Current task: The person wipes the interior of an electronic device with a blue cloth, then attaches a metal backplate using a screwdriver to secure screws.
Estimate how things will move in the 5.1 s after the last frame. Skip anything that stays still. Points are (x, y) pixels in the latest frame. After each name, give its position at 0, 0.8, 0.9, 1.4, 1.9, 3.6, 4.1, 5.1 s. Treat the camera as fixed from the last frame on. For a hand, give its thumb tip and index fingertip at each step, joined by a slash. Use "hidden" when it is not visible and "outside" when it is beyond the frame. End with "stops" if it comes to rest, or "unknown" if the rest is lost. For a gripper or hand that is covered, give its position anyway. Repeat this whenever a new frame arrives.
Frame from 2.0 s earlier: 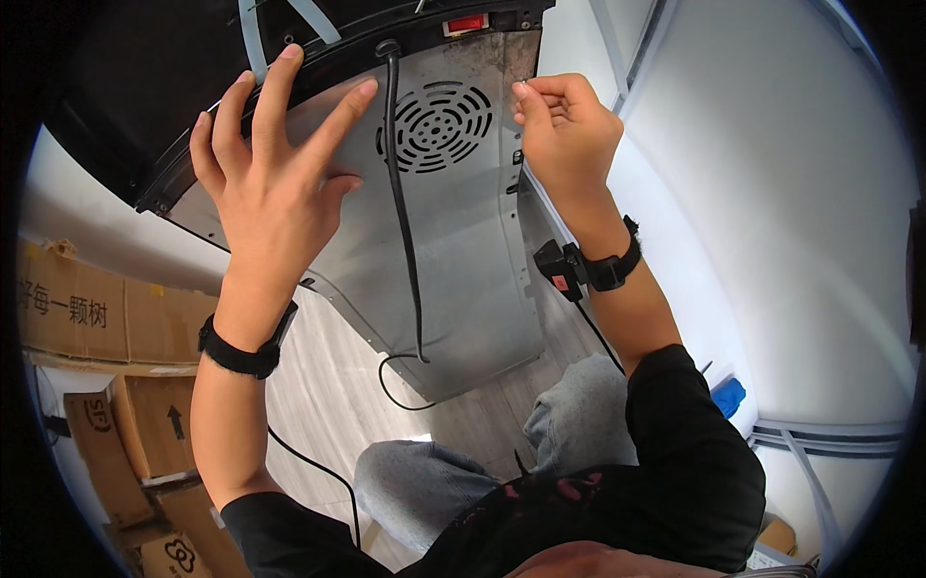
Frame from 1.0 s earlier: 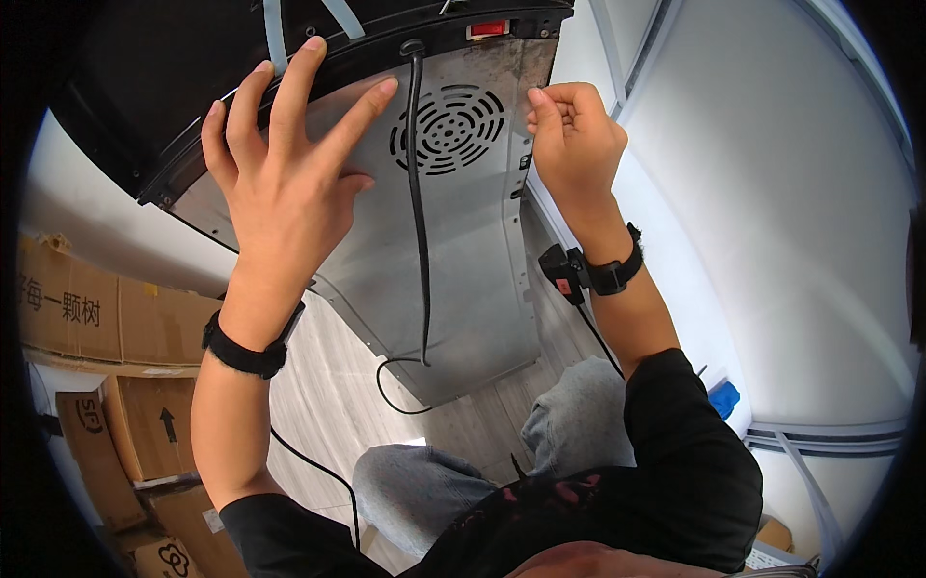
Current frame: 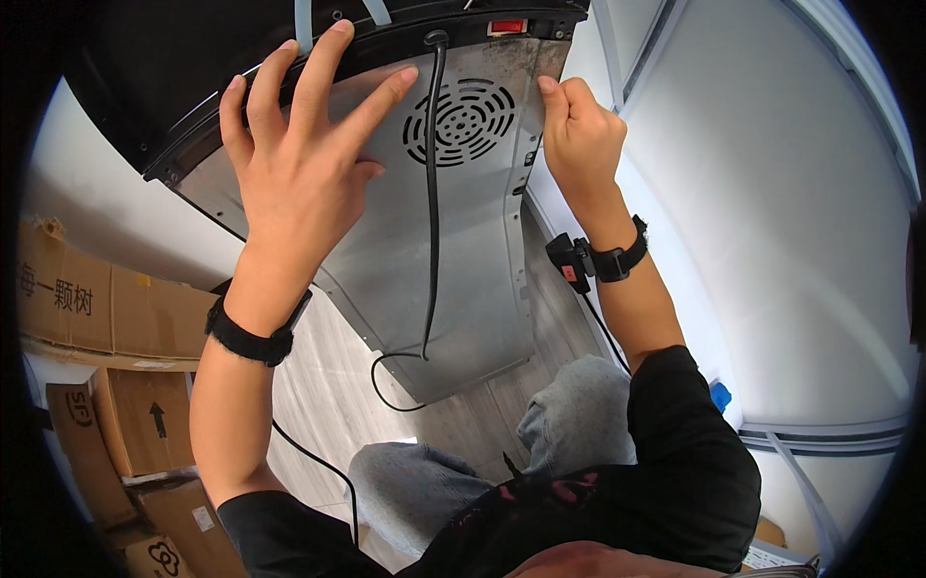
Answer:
gray-handled screwdriver: hidden hidden hidden hidden hidden (664, 362) (664, 185) (579, 162)
small silver screw: hidden (551, 92) (549, 88) (545, 87) (542, 86) hidden (498, 77) (510, 80)
vented metal backplate: (431, 221) (432, 220) (433, 219) (434, 223) (432, 223) (447, 208) (425, 179) (426, 179)
left hand: (360, 164)/(413, 81) (359, 164)/(411, 80) (361, 164)/(416, 79) (362, 164)/(415, 81) (358, 162)/(411, 82) (335, 139)/(363, 86) (360, 142)/(392, 79) (363, 140)/(397, 79)
right hand: (537, 81)/(561, 113) (550, 91)/(558, 97) (549, 89)/(556, 97) (542, 91)/(559, 107) (548, 93)/(556, 103) (655, 361)/(656, 369) (691, 212)/(691, 194) (603, 195)/(608, 188)

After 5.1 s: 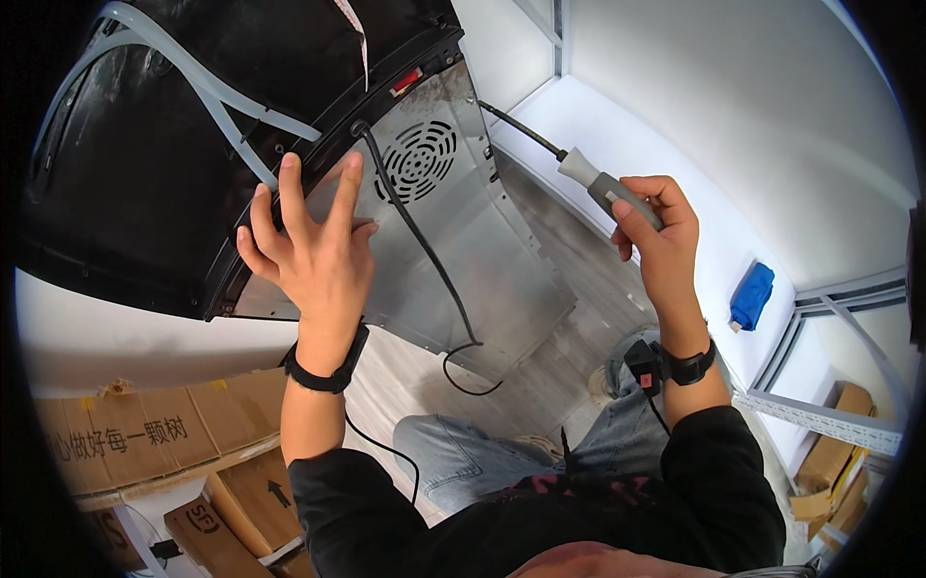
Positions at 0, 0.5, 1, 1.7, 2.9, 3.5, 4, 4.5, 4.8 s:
right hand: (617, 201)/(621, 188) (617, 204)/(620, 189) (613, 205)/(618, 194) (614, 204)/(618, 191) (619, 211)/(661, 171) (623, 217)/(665, 174) (615, 212)/(646, 179) (622, 205)/(660, 169) (606, 222)/(654, 175)

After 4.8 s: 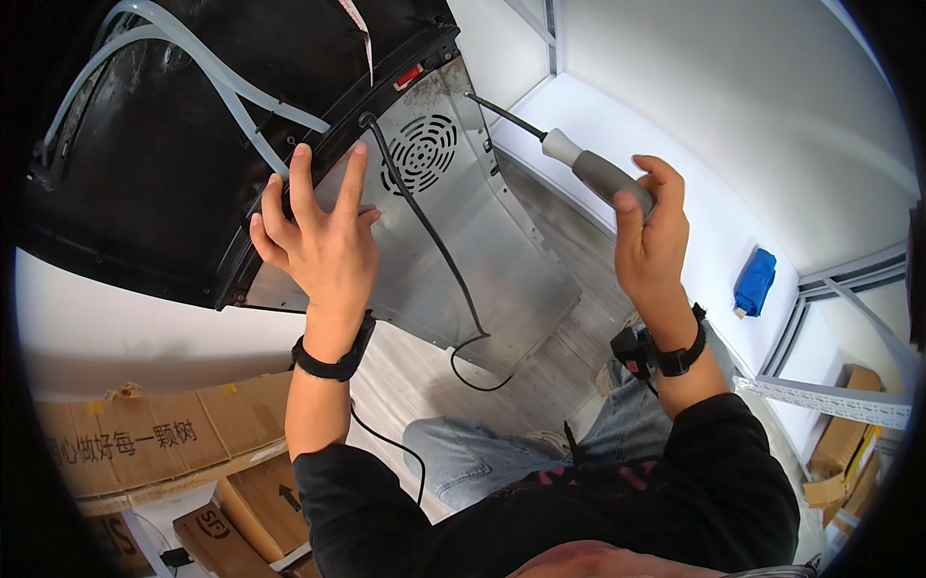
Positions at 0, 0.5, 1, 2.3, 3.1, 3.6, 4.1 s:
gray-handled screwdriver: (564, 149) (565, 144) (559, 150) (554, 156) (604, 128) (674, 85) (686, 201)
left hand: (359, 209)/(362, 153) (364, 207)/(360, 153) (362, 208)/(360, 152) (358, 207)/(362, 152) (362, 219)/(357, 175) (547, 297)/(560, 289) (619, 248)/(620, 239)
right hand: (603, 202)/(646, 155) (613, 192)/(651, 154) (604, 195)/(643, 154) (593, 194)/(613, 171) (652, 161)/(651, 142) (700, 113)/(673, 102) (680, 225)/(680, 217)

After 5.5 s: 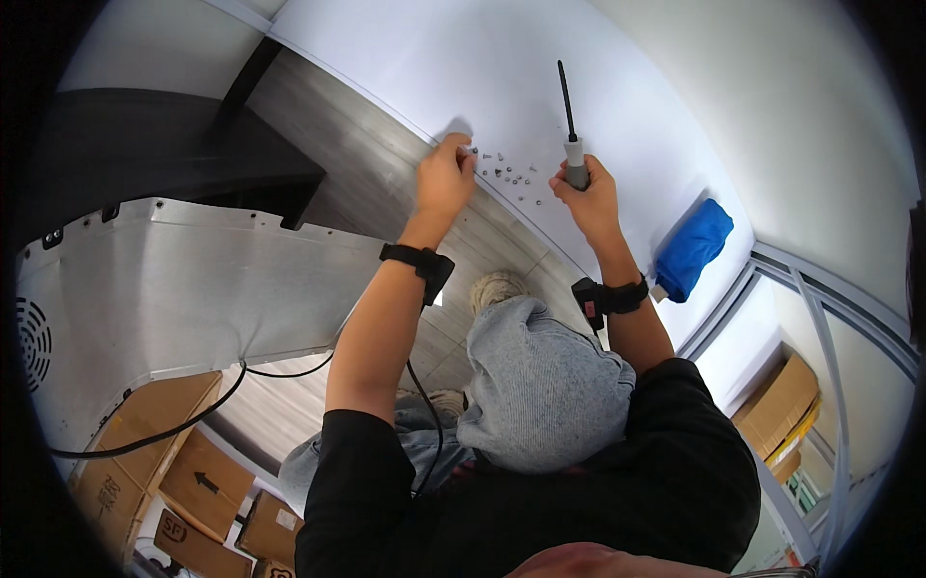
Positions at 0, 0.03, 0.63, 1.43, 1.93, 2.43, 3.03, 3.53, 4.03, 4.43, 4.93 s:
gray-handled screwdriver: (574, 152) (574, 152) (569, 150) (500, 189) (415, 173) (141, 494) (147, 502) (142, 498) (140, 498) (138, 500) (141, 479)
small silver screw: (467, 150) (467, 150) (462, 149) (401, 156) (237, 220) (94, 462) (77, 419) stops
left hand: (474, 156)/(470, 143) (474, 156)/(469, 142) (456, 145)/(456, 144) (394, 158)/(407, 157) (227, 223)/(244, 208) (94, 468)/(90, 455) (81, 429)/(77, 411) stops
right hand: (551, 180)/(562, 169) (551, 180)/(562, 170) (550, 181)/(557, 168) (523, 212)/(515, 179) (467, 202)/(423, 155) (193, 532)/(147, 543) (192, 524)/(173, 535) (186, 520)/(166, 530) (186, 521)/(165, 529) (185, 522)/(163, 531) (187, 514)/(170, 503)

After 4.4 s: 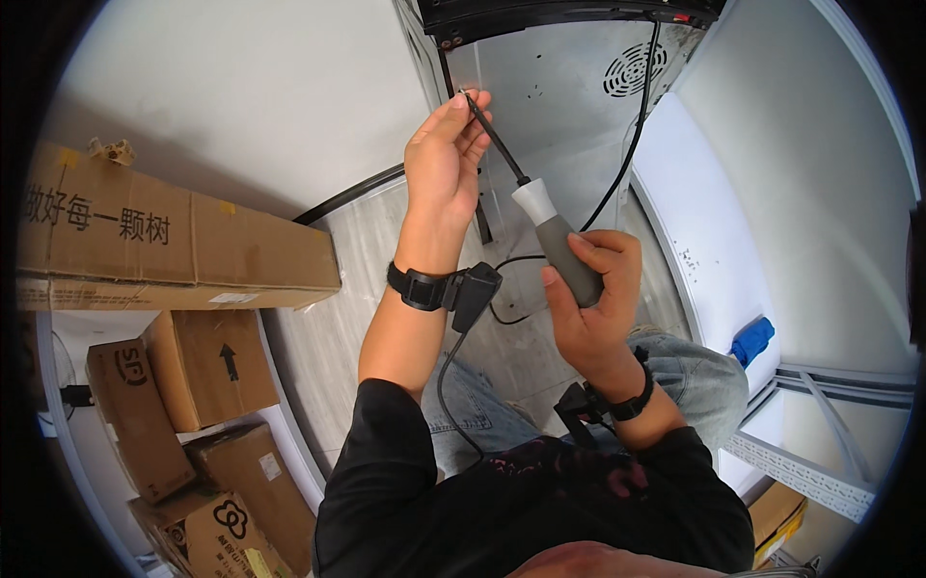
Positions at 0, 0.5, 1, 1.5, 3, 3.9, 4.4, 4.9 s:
gray-handled screwdriver: (535, 201) (545, 200) (544, 232) (567, 235) (557, 234) (528, 97) stops
small silver screw: (464, 94) (463, 95) (489, 116) (539, 115) (508, 117) hidden hidden hidden
left hand: (457, 96)/(474, 93) (459, 100)/(477, 98) (488, 125)/(497, 122) (456, 189)/(460, 185) (476, 189)/(471, 197) (476, 189)/(459, 183) (468, 183)/(440, 166) (484, 105)/(451, 32)
right hand: (548, 271)/(572, 239) (566, 265)/(585, 236) (548, 283)/(552, 238) (564, 284)/(568, 241) (563, 283)/(565, 240) (518, 129)/(522, 87) (510, 126)/(524, 55) (514, 127)/(523, 83)

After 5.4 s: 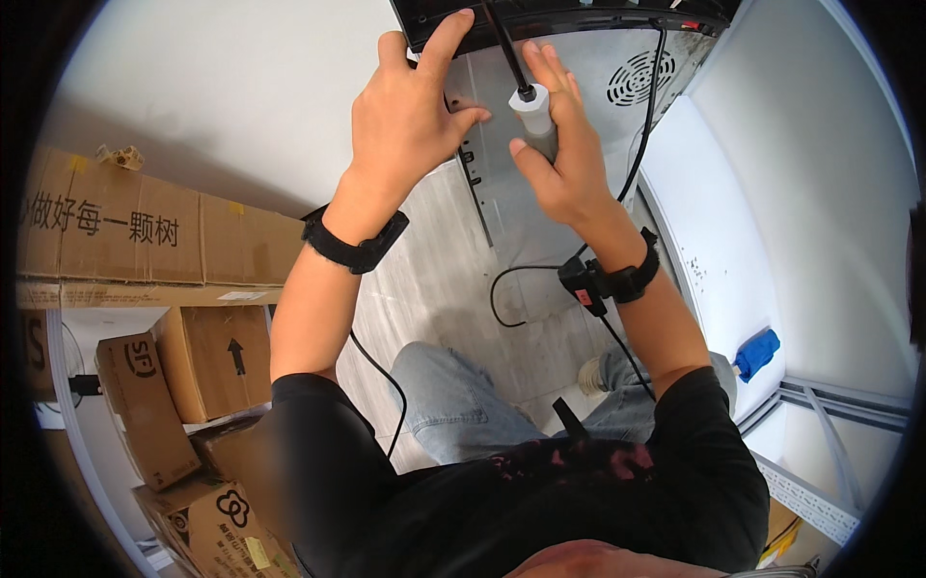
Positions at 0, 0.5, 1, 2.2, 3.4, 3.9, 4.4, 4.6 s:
gray-handled screwdriver: (531, 107) (549, 236) (529, 227) (515, 216) (520, 209) stops
small silver screw: hidden (486, 112) (462, 104) (450, 108) (446, 105) (452, 107) stops
right hand: (527, 139)/(533, 60) (544, 269)/(561, 231) (534, 269)/(554, 234) (525, 308)/(569, 283) (535, 302)/(587, 257) (534, 298)/(587, 267) (527, 302)/(609, 266) (526, 294)/(602, 251)

